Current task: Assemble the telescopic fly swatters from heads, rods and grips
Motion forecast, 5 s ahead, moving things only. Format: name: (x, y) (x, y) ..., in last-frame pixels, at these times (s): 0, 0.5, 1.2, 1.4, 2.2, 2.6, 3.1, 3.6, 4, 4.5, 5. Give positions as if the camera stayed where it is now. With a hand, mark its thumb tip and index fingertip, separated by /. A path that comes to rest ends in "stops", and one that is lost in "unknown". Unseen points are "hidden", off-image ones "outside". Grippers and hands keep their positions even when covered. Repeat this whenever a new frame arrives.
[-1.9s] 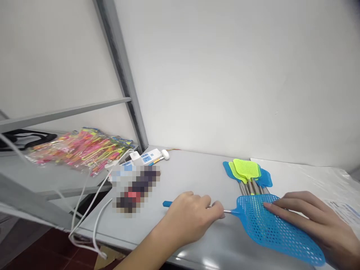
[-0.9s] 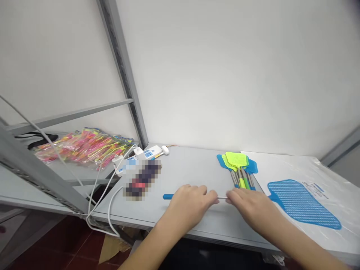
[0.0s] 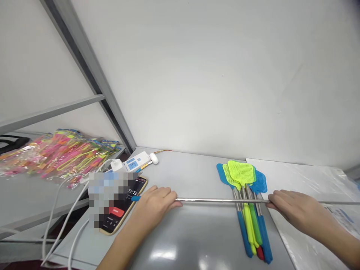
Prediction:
blue telescopic fly swatter: (270, 201) (288, 204) (246, 225) (255, 231) (276, 219) (283, 230) (250, 198) (267, 217) (235, 203) (232, 221) (208, 202)
left hand: (181, 201)/(170, 204) (213, 207)/(204, 211) (163, 234)/(155, 238) (157, 235)/(150, 241) (144, 191)/(151, 197) (179, 202)/(185, 208) (149, 197)/(139, 216) (180, 204)/(167, 225) (153, 196)/(143, 215) (169, 202)/(157, 224) (155, 198)/(146, 221)
right hand: (268, 202)/(275, 207) (251, 209)/(259, 213) (243, 230)/(250, 225) (255, 230)/(264, 230) (246, 220)/(250, 220) (219, 227)/(227, 231) (241, 202)/(247, 204) (215, 221)/(222, 227) (233, 204)/(234, 207) (223, 220)/(221, 225) (241, 201)/(243, 170)

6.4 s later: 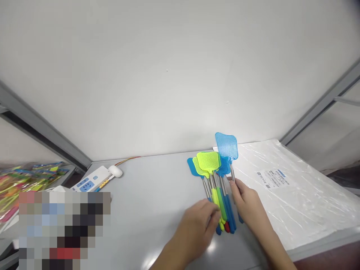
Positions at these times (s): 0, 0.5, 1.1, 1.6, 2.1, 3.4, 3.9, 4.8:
blue telescopic fly swatter: (232, 173) (218, 177) (218, 178) (208, 177) (177, 191) (190, 197) (167, 180) (164, 182)
bunch of colorful fly swatters: (214, 184) (213, 184) (213, 184) (203, 184) (174, 199) (182, 201) (160, 180) (159, 180)
left hand: (218, 214)/(221, 217) (214, 214)/(219, 208) (213, 211)/(215, 198) (202, 211)/(207, 215) (172, 223)/(175, 202) (185, 235)/(178, 205) (152, 190)/(156, 173) (160, 188)/(161, 168)
right hand: (230, 182)/(226, 186) (224, 184)/(222, 180) (220, 186)/(227, 181) (205, 193)/(213, 183) (183, 212)/(185, 191) (193, 204)/(171, 200) (160, 187)/(158, 177) (182, 172)/(184, 159)

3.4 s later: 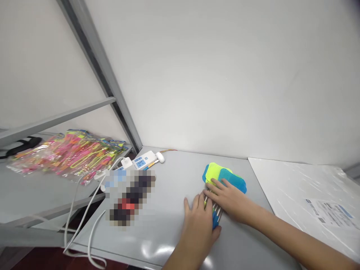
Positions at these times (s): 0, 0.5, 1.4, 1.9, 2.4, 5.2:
blue telescopic fly swatter: (224, 195) (201, 173) (199, 174) (201, 171) (202, 175) (235, 187)
bunch of colorful fly swatters: (217, 196) (196, 171) (196, 171) (197, 168) stops
left hand: (217, 227)/(212, 198) (188, 178)/(193, 165) (195, 178)/(199, 162) (198, 172)/(202, 161) (202, 182)/(205, 166) (226, 191)/(225, 198)
right hand: (226, 202)/(205, 191) (195, 178)/(193, 169) (218, 170)/(219, 159) (224, 168)/(224, 161) (223, 170)/(223, 163) (248, 208)/(245, 196)

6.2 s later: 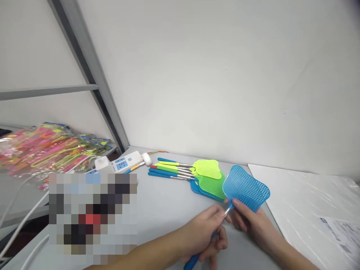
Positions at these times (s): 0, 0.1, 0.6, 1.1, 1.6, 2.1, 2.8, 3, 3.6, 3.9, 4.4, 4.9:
blue telescopic fly swatter: (229, 208) (230, 208) (227, 215) (227, 214) hidden hidden hidden hidden hidden hidden hidden hidden
blue mesh swatter head: hidden hidden hidden hidden (254, 179) (259, 179) (198, 216) (145, 218) (133, 210) stops
telescopic metal rod: hidden hidden hidden hidden (220, 231) (219, 234) outside outside (140, 206) (185, 190) (197, 203) (196, 223)
blue handle grip: hidden hidden hidden hidden outside (190, 265) outside outside (149, 254) (205, 214) (225, 216) (222, 234)
left hand: (225, 210)/(232, 224) (227, 214)/(230, 224) (229, 217)/(231, 230) (231, 216)/(229, 233) (227, 218)/(231, 232) (228, 222)/(223, 227) outside outside (138, 187)/(143, 198) (178, 177)/(183, 184) (199, 208)/(194, 206) (197, 230)/(202, 234)

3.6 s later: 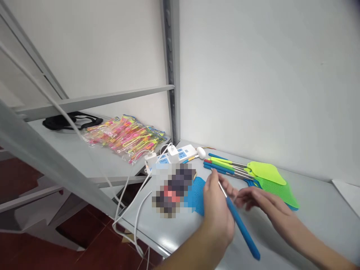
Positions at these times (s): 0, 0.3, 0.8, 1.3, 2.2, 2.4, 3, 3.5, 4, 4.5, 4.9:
telescopic metal rod: (221, 187) (259, 184) (266, 199) (265, 218) outside (279, 251) (251, 209) (273, 232) (278, 242) (283, 244) (275, 191)
blue handle grip: (243, 229) (289, 210) (307, 219) (303, 237) outside (331, 265) (294, 224) (320, 259) (313, 259) (331, 268) (325, 215)
left hand: (216, 171)/(223, 181) (254, 169)/(257, 177) (273, 203)/(264, 201) (268, 225)/(272, 231) outside outside (274, 220)/(267, 222) (280, 238)/(275, 242) (298, 255)/(285, 254) (308, 261)/(288, 258) (285, 212)/(279, 214)
right hand: (249, 195)/(234, 198) (288, 211)/(272, 210) (300, 219)/(290, 219) (290, 233)/(288, 236) outside outside/(359, 265) (334, 246)/(328, 220) (311, 267)/outside (321, 260)/outside (325, 267)/outside (316, 229)/(337, 247)

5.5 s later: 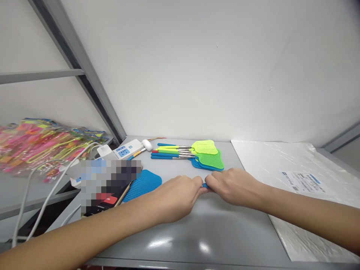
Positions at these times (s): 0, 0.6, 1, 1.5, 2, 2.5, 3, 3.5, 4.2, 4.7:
telescopic metal rod: (190, 187) (197, 205) (197, 202) (193, 201) (185, 171) (180, 169) (182, 169) (187, 170) stops
blue handle grip: (214, 185) (222, 197) (222, 197) (217, 200) (215, 196) (191, 180) (185, 177) (183, 173) stops
green telescopic fly swatter: (192, 156) (192, 156) (192, 156) (192, 156) (192, 156) (192, 156) (192, 156) (190, 157) (192, 156) (219, 166)
left hand: (204, 190)/(194, 198) (218, 203)/(197, 214) (209, 206)/(202, 219) (185, 202)/(188, 209) (183, 171)/(180, 175) (176, 167)/(177, 169) (174, 168)/(178, 170) (182, 175)/(184, 170) (177, 173)/(181, 175) (185, 167)/(185, 156)
right hand: (211, 185)/(217, 188) (223, 192)/(225, 193) (217, 200)/(224, 201) (218, 198)/(222, 201) (221, 199)/(207, 196) (188, 187)/(188, 179) (191, 178)/(192, 178) (193, 161)/(195, 163) (192, 153)/(195, 157) (217, 164)/(219, 169)

